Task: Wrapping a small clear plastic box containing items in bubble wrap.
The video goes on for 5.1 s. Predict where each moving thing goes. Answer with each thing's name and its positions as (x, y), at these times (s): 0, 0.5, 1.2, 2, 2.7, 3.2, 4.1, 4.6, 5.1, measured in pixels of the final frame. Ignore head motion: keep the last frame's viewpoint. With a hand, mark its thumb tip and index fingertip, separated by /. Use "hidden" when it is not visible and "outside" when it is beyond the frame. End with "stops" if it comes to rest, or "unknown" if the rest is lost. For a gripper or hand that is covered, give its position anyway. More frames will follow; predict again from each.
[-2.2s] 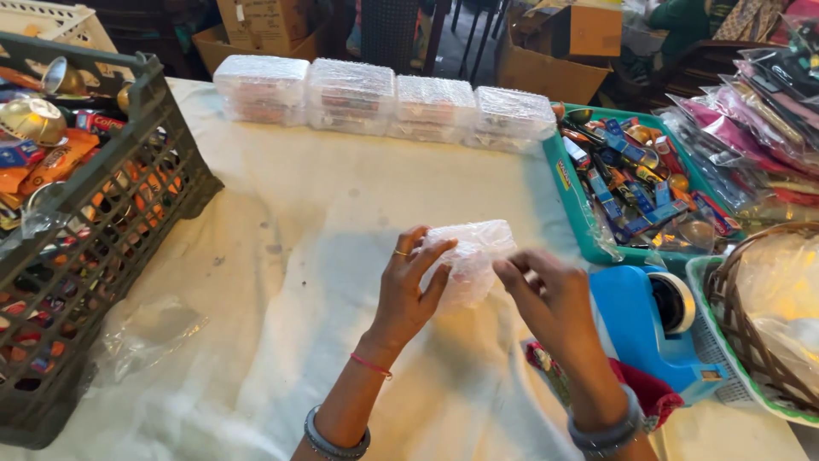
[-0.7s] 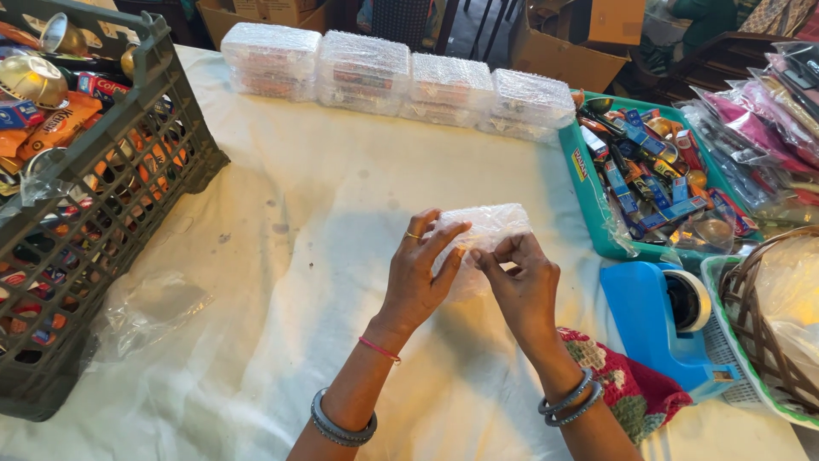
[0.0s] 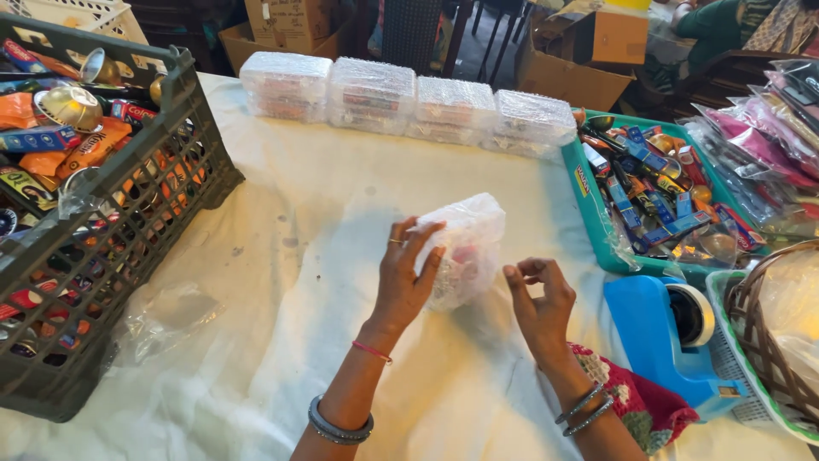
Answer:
bubble-wrapped clear plastic box: (458, 250) (447, 251) (442, 259) (457, 273) (455, 273) (457, 273) (445, 272) (448, 273) (448, 279)
left hand: (441, 249)/(441, 226) (408, 238)/(404, 219) (405, 233)/(390, 222) (435, 265)/(420, 245) (479, 296)/(468, 267) (468, 285)/(461, 252) (393, 245)/(378, 232) (416, 252)/(410, 250) (416, 253)/(411, 251)
right hand: (505, 269)/(521, 271) (494, 273)/(492, 261) (490, 281)/(497, 252) (504, 274)/(516, 247) (497, 279)/(503, 254) (499, 279)/(500, 255) (493, 288)/(512, 243) (483, 286)/(496, 252) (506, 264)/(489, 259)

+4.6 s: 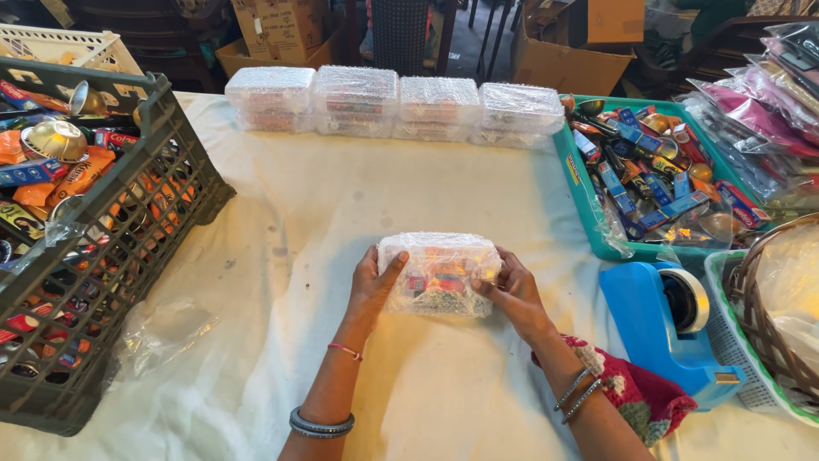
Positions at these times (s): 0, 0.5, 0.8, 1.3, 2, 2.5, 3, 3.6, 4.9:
bubble-wrapped clear plastic box: (438, 273) (439, 279) (440, 281) (441, 273) (444, 273) (438, 275) (445, 264) (412, 271) (436, 267)
left hand: (404, 254)/(400, 252) (404, 254)/(401, 253) (407, 257)/(405, 255) (406, 254)/(399, 242) (446, 273)/(418, 236) (381, 246)/(365, 228) (419, 251)/(395, 237) (383, 260)/(385, 237) (422, 275)/(399, 242)
right hand: (473, 283)/(487, 249) (494, 260)/(481, 256) (488, 265)/(484, 261) (481, 272)/(480, 255) (476, 280)/(480, 253) (472, 288)/(478, 262) (468, 303)/(479, 277) (491, 271)/(488, 251) (473, 281)/(463, 274)

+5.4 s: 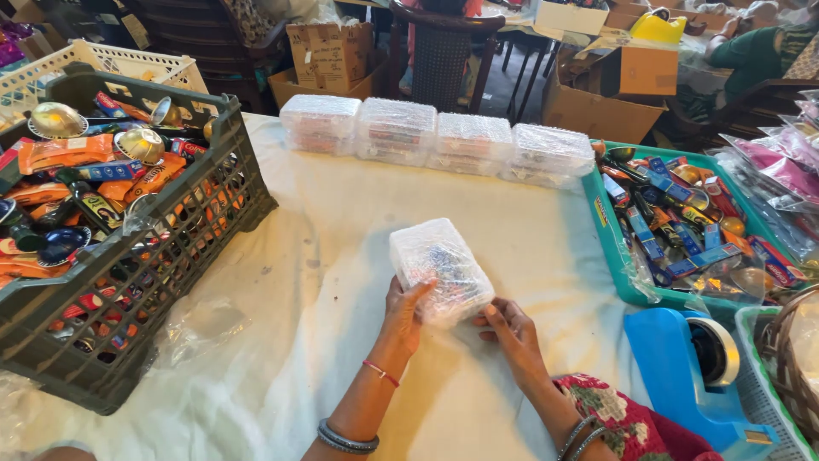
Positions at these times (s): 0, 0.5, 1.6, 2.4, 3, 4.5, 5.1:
bubble-wrapped clear plastic box: (442, 271) (478, 278) (464, 293) (470, 286) (468, 289) (448, 286) (441, 246)
left hand: (433, 280)/(420, 262) (432, 275)/(441, 275) (419, 277)/(422, 269) (425, 277)/(431, 268) (427, 285)/(431, 275) (412, 268)/(416, 257) (379, 248)/(389, 252)
right hand: (491, 307)/(485, 298) (527, 298)/(517, 292) (514, 300)/(501, 299) (524, 287)/(507, 288) (521, 292)/(507, 293) (479, 324)/(481, 288) (466, 283)/(474, 252)

